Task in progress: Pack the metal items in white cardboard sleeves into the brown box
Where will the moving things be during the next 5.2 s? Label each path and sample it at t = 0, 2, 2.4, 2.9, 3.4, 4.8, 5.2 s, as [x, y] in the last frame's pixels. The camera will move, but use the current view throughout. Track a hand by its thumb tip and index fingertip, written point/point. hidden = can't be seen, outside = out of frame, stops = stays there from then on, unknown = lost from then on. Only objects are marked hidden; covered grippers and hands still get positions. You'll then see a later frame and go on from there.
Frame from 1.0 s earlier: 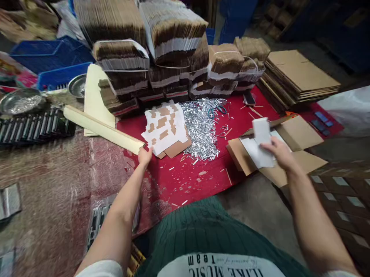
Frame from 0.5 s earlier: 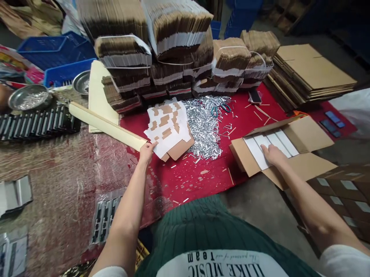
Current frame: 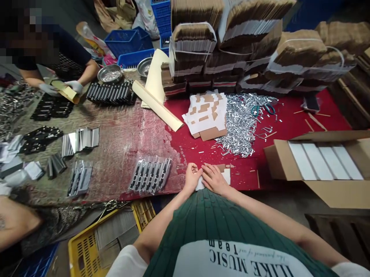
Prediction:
white cardboard sleeve box: [215, 176] [204, 163] [205, 164] [205, 159] [211, 170] [208, 173] [218, 168]
bagged metal hinge: [165, 175] [168, 172] [175, 169] [180, 167] [212, 170] hidden hidden
left hand: [202, 168]/[197, 167] [175, 167]/[174, 164] [174, 179]/[172, 169] [179, 176]/[175, 165] [203, 174]/[207, 170] [200, 179]/[203, 168] [193, 150]/[191, 147]
right hand: [203, 179]/[200, 172] [198, 168]/[198, 167] [239, 149]/[240, 148] [217, 165]/[220, 164] [223, 173]/[222, 169] [214, 178]/[211, 168] [218, 170]/[220, 162]

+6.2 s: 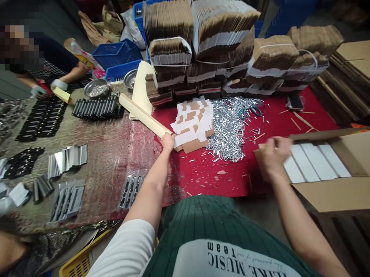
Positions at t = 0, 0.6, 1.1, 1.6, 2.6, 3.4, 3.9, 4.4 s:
white cardboard sleeve box: [190, 138] [189, 173] [198, 169] [201, 190] [200, 193] [194, 167] [194, 167] [192, 176]
bagged metal hinge: [153, 190] [153, 190] [153, 190] [153, 190] [153, 190] [157, 183] [160, 183] [201, 183]
left hand: [176, 134]/[170, 136] [179, 168]/[172, 169] [171, 161]/[170, 158] [190, 183]/[192, 179] [193, 195]/[196, 190] [159, 190]/[156, 181] [164, 190]/[158, 180] [191, 188]/[196, 177]
right hand: [267, 143]/[266, 139] [189, 180]/[183, 167] [189, 174]/[189, 163] [193, 200]/[193, 198] unknown

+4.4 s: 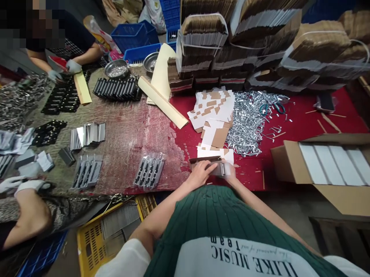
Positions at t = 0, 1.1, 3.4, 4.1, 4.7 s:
white cardboard sleeve box: [207, 164] [213, 169] [361, 164] stops
white cardboard sleeve box: [216, 155] [216, 155] [216, 180] [215, 184] [209, 156]
left hand: [206, 174]/[214, 165] [206, 174]/[208, 162] [210, 177]/[209, 175] [211, 182]/[212, 180] [183, 164]/[184, 161]
right hand: [220, 165]/[221, 162] [216, 175]/[218, 163] [208, 176]/[212, 181] [219, 184]/[224, 182] [204, 162]/[202, 163]

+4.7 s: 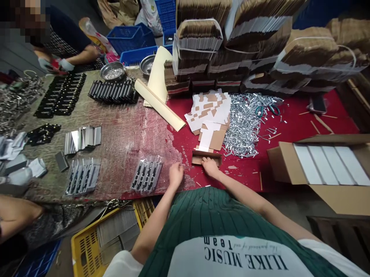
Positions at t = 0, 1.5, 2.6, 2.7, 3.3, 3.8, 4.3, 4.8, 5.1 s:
white cardboard sleeve box: [206, 158] [206, 171] [204, 175] [205, 173] outside outside outside stops
bagged metal hinge: [156, 175] [216, 170] hidden hidden hidden hidden hidden hidden hidden
brown cardboard box: [328, 169] [328, 169] [328, 169] [328, 169] [328, 169] [352, 169] [350, 169] [360, 173] [369, 159]
left hand: [181, 166]/[182, 164] [205, 178]/[214, 170] [198, 179]/[201, 168] [197, 178]/[201, 168] [211, 171]/[207, 166] [327, 158]/[319, 146] [326, 160]/[319, 150] [328, 194]/[311, 187] [346, 167]/[329, 163]

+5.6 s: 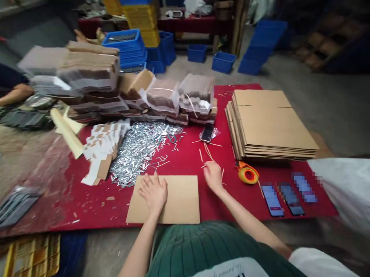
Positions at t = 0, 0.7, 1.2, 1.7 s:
brown cardboard box: [165, 199] [164, 205] [160, 212] [172, 201]
orange tape dispenser: [248, 174] [183, 189] [167, 205] [143, 201]
left hand: [163, 179]/[155, 172] [163, 182]/[155, 175] [148, 197]/[154, 199] [139, 195]/[140, 198]
right hand: [208, 169]/[207, 165] [195, 194]/[189, 180] [174, 211]/[162, 198] [154, 209]/[143, 197]

